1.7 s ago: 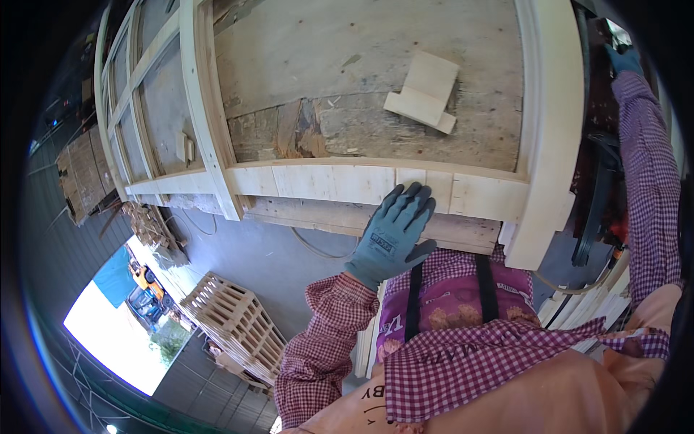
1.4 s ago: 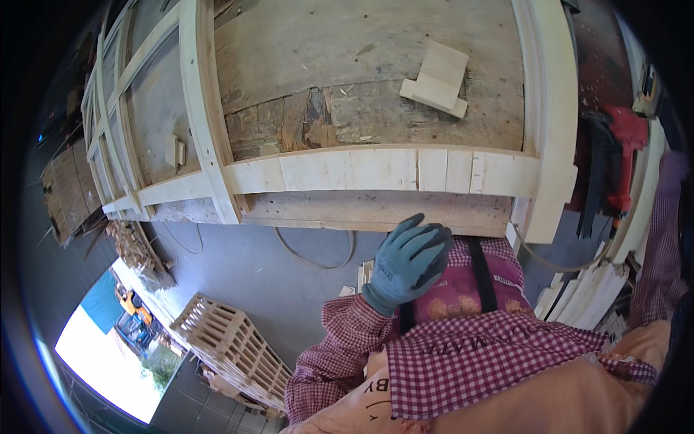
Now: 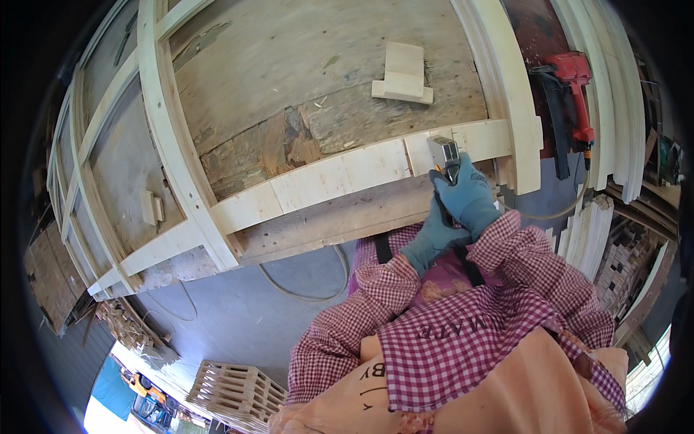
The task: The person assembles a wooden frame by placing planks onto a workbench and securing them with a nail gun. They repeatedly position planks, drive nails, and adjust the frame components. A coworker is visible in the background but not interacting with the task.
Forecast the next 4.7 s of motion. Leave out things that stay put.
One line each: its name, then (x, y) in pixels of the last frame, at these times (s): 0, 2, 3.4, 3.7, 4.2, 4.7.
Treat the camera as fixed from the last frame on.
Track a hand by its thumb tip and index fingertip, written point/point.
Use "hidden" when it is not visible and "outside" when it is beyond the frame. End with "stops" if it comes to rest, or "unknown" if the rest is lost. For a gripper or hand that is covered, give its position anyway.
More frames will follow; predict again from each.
metal hand stapler: (447, 161) (438, 169) (442, 170) (464, 191) (448, 186) (445, 184)
left hand: (474, 233)/(451, 186) (468, 253)/(443, 190) (470, 250)/(446, 190) (489, 268)/(464, 204) (484, 255)/(461, 205) (479, 246)/(460, 205)
right hand: (435, 178)/(456, 164) (429, 190)/(440, 173) (431, 190)/(441, 172) (452, 210)/(461, 189) (440, 204)/(459, 189) (438, 200)/(457, 187)

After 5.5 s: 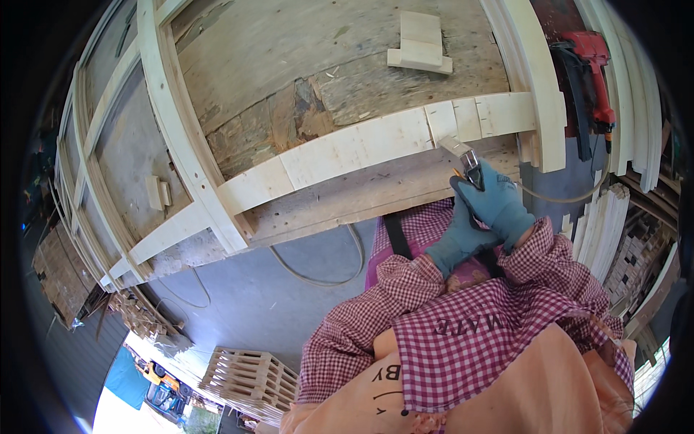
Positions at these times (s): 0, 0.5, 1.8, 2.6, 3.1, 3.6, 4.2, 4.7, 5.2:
metal hand stapler: (465, 163) (456, 163) (475, 144) (469, 140) (472, 150) (448, 153) (446, 153) (447, 160) (492, 155)
left hand: (508, 236)/(478, 182) (499, 232)/(480, 189) (502, 216)/(476, 163) (494, 207)/(469, 171) (496, 216)/(472, 166) (479, 225)/(453, 171) (469, 221)/(449, 181) (475, 233)/(457, 186) (509, 228)/(489, 171)
right hand: (456, 184)/(470, 168) (450, 182)/(470, 173) (462, 156)/(474, 156) (455, 160)/(469, 153) (456, 160)/(468, 157) (434, 169)/(449, 172) (428, 170)/(445, 167) (436, 178)/(455, 170) (477, 169)/(487, 171)

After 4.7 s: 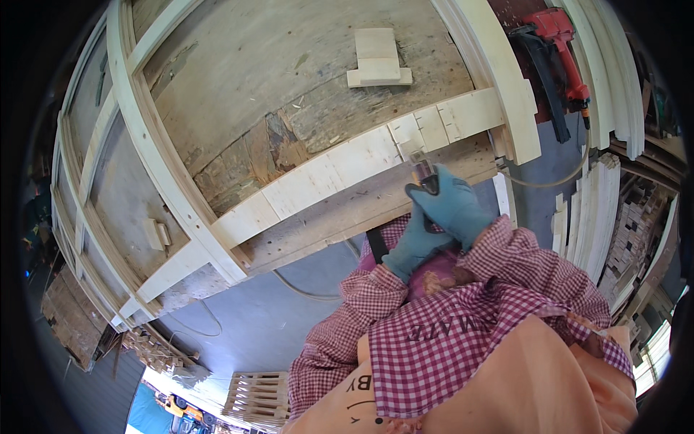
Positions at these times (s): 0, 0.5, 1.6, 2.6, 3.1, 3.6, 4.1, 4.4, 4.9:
metal hand stapler: (421, 169) (465, 156) (475, 153) (458, 139) (479, 158) (470, 163) (462, 160) (460, 157) (505, 175)
left hand: (457, 236)/(435, 192) (491, 226)/(464, 172) (499, 223)/(472, 168) (494, 201)/(466, 166) (505, 230)/(474, 170) (499, 227)/(470, 176) (492, 225)/(467, 180) (484, 217)/(461, 179) (430, 186)/(407, 137)
right hand: (411, 190)/(431, 178) (449, 175)/(462, 173) (460, 170)/(473, 171) (448, 159)/(461, 155) (465, 174)/(476, 173) (457, 177)/(469, 175) (450, 179)/(467, 177) (450, 175)/(463, 170) (491, 195)/(495, 178)

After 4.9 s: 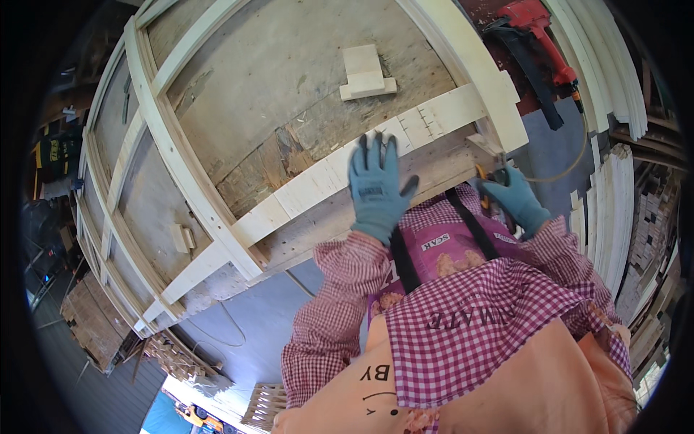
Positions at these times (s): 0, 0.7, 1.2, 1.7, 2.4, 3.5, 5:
metal hand stapler: (490, 163) (599, 91) (569, 38) (580, 39) (580, 39) hidden hidden
left hand: (420, 181)/(392, 138) (407, 162)/(378, 112) (442, 170)/(388, 127) (409, 140)/(366, 128) (422, 274)/(421, 271) (529, 281)/(528, 276) (462, 344)/(460, 339)
right hand: (480, 185)/(486, 170) (587, 103)/(590, 94) (569, 49)/(570, 37) (543, 57)/(542, 40) (519, 89)/(519, 67) (347, 170)/(328, 173) (428, 321)/(417, 320)

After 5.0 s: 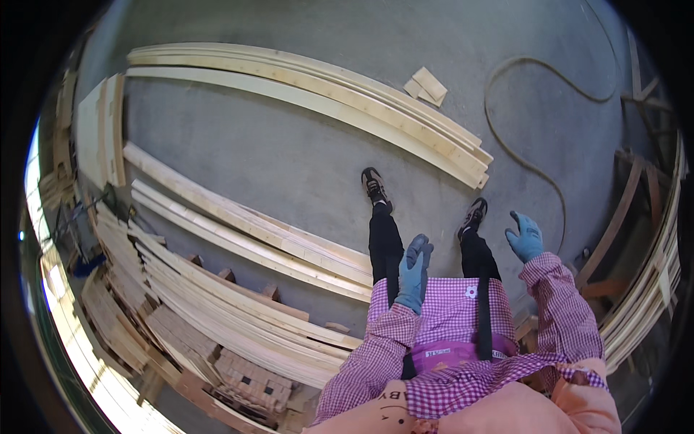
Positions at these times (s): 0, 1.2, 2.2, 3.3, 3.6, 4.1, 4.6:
bundle of long thin wooden planks: (320, 89) (346, 117) (303, 104) (229, 109) (232, 102) (199, 105) (311, 272)
left hand: (423, 251)/(421, 239) (372, 130)/(369, 136) (333, 153)/(354, 153) (421, 201)/(443, 210) (352, 201)/(367, 202) (186, 106)/(225, 99) (151, 70)/(183, 63)
right hand: (508, 234)/(514, 214) (416, 149)/(415, 133) (452, 204)/(453, 174) (243, 130)/(254, 186) (295, 149)/(326, 174) (362, 412)/(439, 349) outside

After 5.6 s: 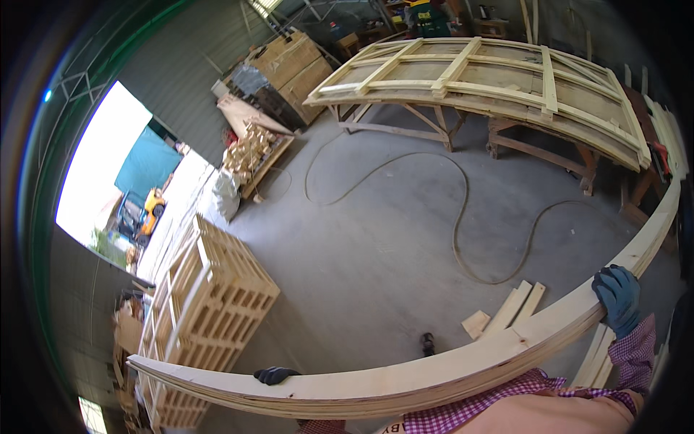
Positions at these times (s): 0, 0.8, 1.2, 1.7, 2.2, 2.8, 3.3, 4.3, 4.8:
bundle of long thin wooden planks: (461, 374) (398, 234) (408, 174) (444, 117) (508, 109) (537, 108) (524, 121) (421, 111) (374, 123)
left hand: (267, 389)/(275, 371) (313, 197)/(333, 188) (369, 132)/(387, 135) (430, 99)/(447, 109) (497, 101)/(507, 116) (543, 95)/(551, 113) (503, 114)/(505, 127) (400, 104)/(397, 115) (323, 133)/(320, 142)
right hand: (597, 303)/(598, 286) (529, 328)/(549, 300) (493, 331)/(519, 318) (424, 266)/(449, 281) (461, 170)/(474, 186) (461, 135)/(466, 149) (432, 130)/(436, 141) (319, 150)/(322, 158) (313, 145)/(316, 152)

